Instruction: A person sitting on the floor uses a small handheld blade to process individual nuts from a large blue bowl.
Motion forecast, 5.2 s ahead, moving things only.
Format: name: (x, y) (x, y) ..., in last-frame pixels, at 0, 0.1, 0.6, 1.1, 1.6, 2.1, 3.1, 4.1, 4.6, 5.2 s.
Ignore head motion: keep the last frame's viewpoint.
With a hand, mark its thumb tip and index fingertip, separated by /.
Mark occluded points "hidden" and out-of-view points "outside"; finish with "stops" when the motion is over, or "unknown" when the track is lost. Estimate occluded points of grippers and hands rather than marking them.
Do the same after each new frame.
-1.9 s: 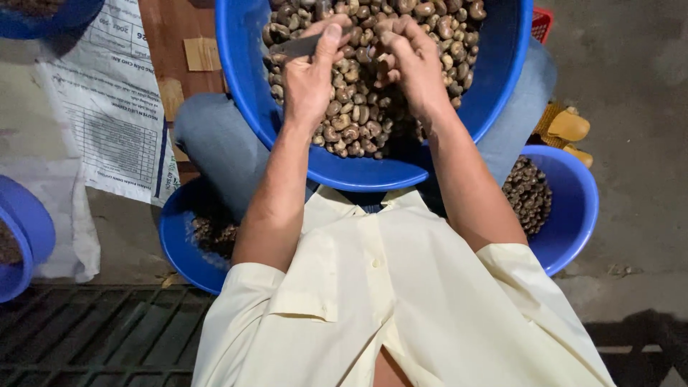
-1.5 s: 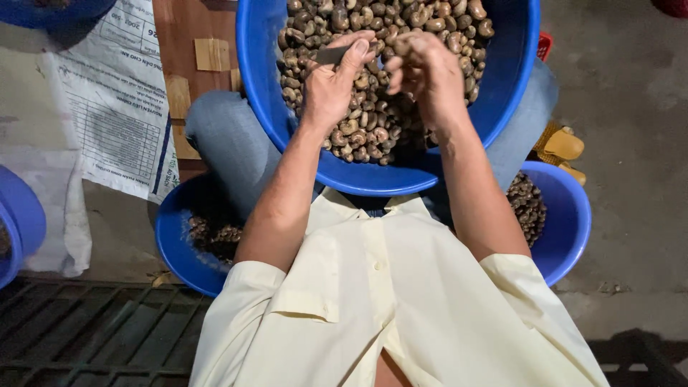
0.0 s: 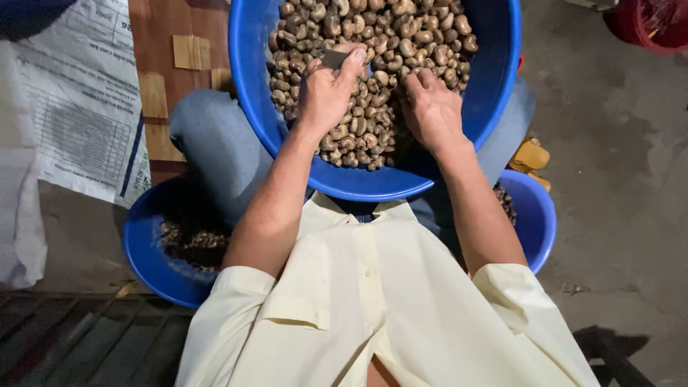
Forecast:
small flat metal blade: (340, 60) (343, 60) (340, 59) (340, 61) (338, 62) (340, 64) (340, 63) (340, 63) (326, 54) (326, 55)
brown cashew nut: hidden hidden (379, 52) (381, 58) (382, 56) (384, 57) (383, 58) (380, 62) (549, 131) hidden
left hand: (358, 57)/(366, 47) (363, 56)/(371, 48) (368, 56)/(376, 47) (368, 55)/(378, 43) (368, 58)/(378, 42) (370, 61)/(382, 44) (369, 59)/(377, 46) (367, 62)/(378, 51) (351, 48)/(359, 40) (355, 52)/(363, 46)
right hand: (407, 99)/(411, 84) (409, 98)/(413, 81) (379, 65)/(383, 51) (381, 69)/(382, 52) (391, 62)/(386, 52) (391, 64)/(382, 64) (377, 70)/(391, 58) (382, 73)/(406, 30) (542, 136)/(558, 124) (537, 177)/(551, 171)

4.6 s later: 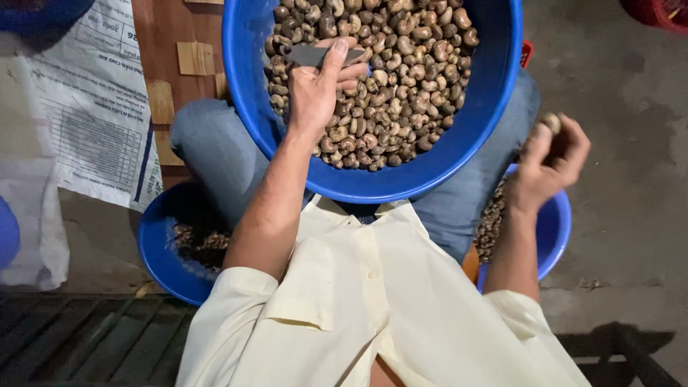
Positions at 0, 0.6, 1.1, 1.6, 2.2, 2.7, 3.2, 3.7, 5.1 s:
left hand: (341, 49)/(350, 39) (345, 52)/(354, 45) (338, 52)/(346, 43) (351, 54)/(361, 43) (352, 60)/(366, 49) (354, 60)/(363, 50) (352, 56)/(362, 43) (356, 58)/(364, 43) (351, 57)/(357, 44)
right hand: (543, 129)/(559, 116) (542, 170)/(557, 164) (406, 45)/(410, 34) (374, 52)/(370, 43) (368, 69)/(369, 38) (364, 74)/(370, 43) (365, 70)/(378, 45) (365, 68)/(373, 47) (532, 195)/(528, 201)

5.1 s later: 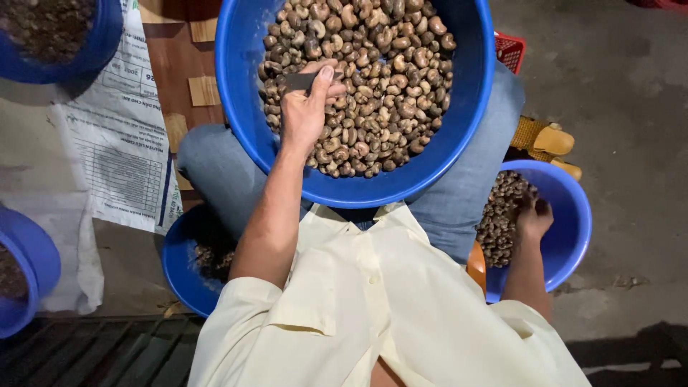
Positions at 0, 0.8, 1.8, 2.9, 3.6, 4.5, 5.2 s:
brown cashew nut: hidden hidden (340, 78) (498, 92) hidden hidden hidden
right hand: (530, 191)/(528, 197) (376, 86)/(380, 71) (351, 78)/(345, 71) (493, 103)/(511, 89) (540, 164)/(548, 162) (333, 123)/(335, 114) (351, 83)/(346, 68)

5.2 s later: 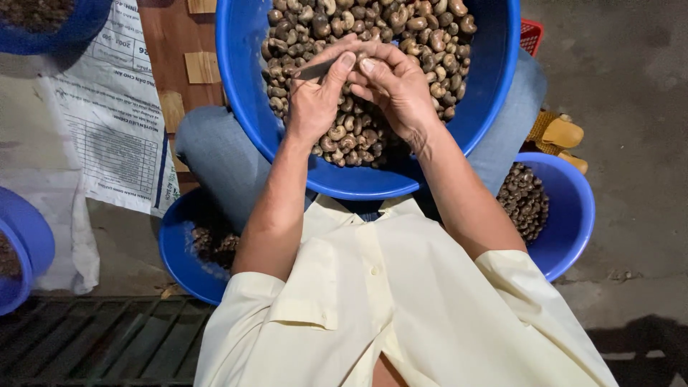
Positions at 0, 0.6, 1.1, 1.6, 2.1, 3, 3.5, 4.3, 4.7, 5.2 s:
left hand: (349, 62)/(357, 47) (348, 67)/(358, 52) (342, 63)/(354, 48) (338, 58)/(349, 48) (341, 60)/(345, 50) (328, 61)/(336, 50) (346, 63)/(357, 55) (353, 65)/(365, 52) (352, 63)/(359, 46) (353, 63)/(361, 53)
right hand: (367, 66)/(361, 48) (376, 57)/(364, 45) (365, 67)/(369, 42) (378, 72)/(383, 39) (558, 154)/(562, 143) (345, 134)/(346, 116) (380, 66)/(378, 51) (367, 70)/(363, 52) (360, 77)/(360, 56) (367, 70)/(365, 50)

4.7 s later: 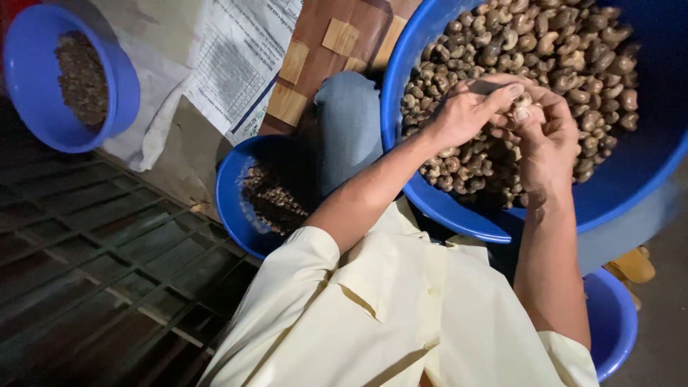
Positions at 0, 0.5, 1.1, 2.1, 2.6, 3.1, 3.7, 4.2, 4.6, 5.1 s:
small flat metal blade: (486, 88) (489, 87) (480, 83) (386, 51) hidden hidden hidden hidden hidden (343, 84)
small blue basin of dark nuts: (273, 197) (273, 197) (273, 197) (273, 197) (273, 197) (264, 186) (261, 162) (257, 57) (264, 40) (283, 55)
large blue bowl of cashews: (543, 99) (543, 99) (543, 99) (543, 99) (528, 111) (527, 104) (534, 96) (534, 93) (532, 87) (532, 87)
brown cashew nut: (520, 106) (522, 103) (533, 99) hidden hidden hidden hidden hidden hidden hidden
left hand: (514, 94)/(529, 82) (520, 95)/(532, 89) (507, 93)/(518, 86) (390, 34)/(434, 50) (262, 161)/(265, 162) (306, 178)/(306, 173) (296, 125)/(284, 118) (327, 78)/(320, 66) (317, 65)/(309, 63) (314, 57)/(371, 48)
right hand: (520, 110)/(527, 91) (524, 107)/(531, 88) (528, 119)/(562, 87) (614, 299)/(625, 298) (626, 170)/(657, 153) (625, 175)/(642, 162) (627, 175)/(644, 162) (627, 176)/(643, 163) (610, 157)/(624, 141) (476, 134)/(472, 110)

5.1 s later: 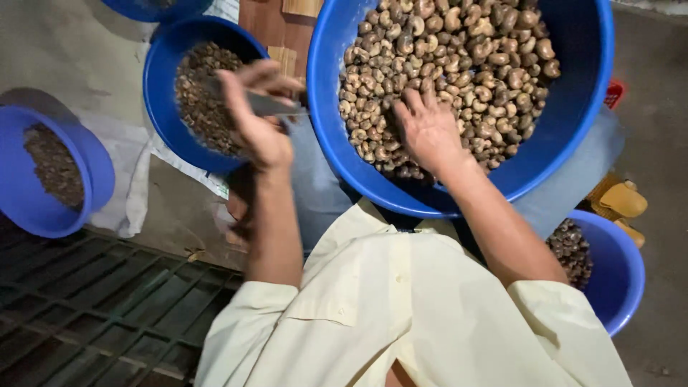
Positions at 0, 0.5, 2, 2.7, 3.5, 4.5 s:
small flat metal blade: (256, 102) (373, 105) (365, 114) (374, 113) (375, 172) (383, 166)
brown cashew nut: hidden (426, 110) (407, 110) (417, 111) (609, 169) hidden
left hand: (221, 83)/(274, 65) (404, 104)/(402, 95) (395, 109)/(399, 104) (403, 110)/(407, 105) (390, 161)/(394, 143) (408, 159)/(414, 146)
right hand: (413, 123)/(405, 102) (427, 120)/(430, 105) (404, 124)/(412, 102) (430, 105)/(423, 108) (608, 167)/(613, 161) (552, 246)/(550, 244)

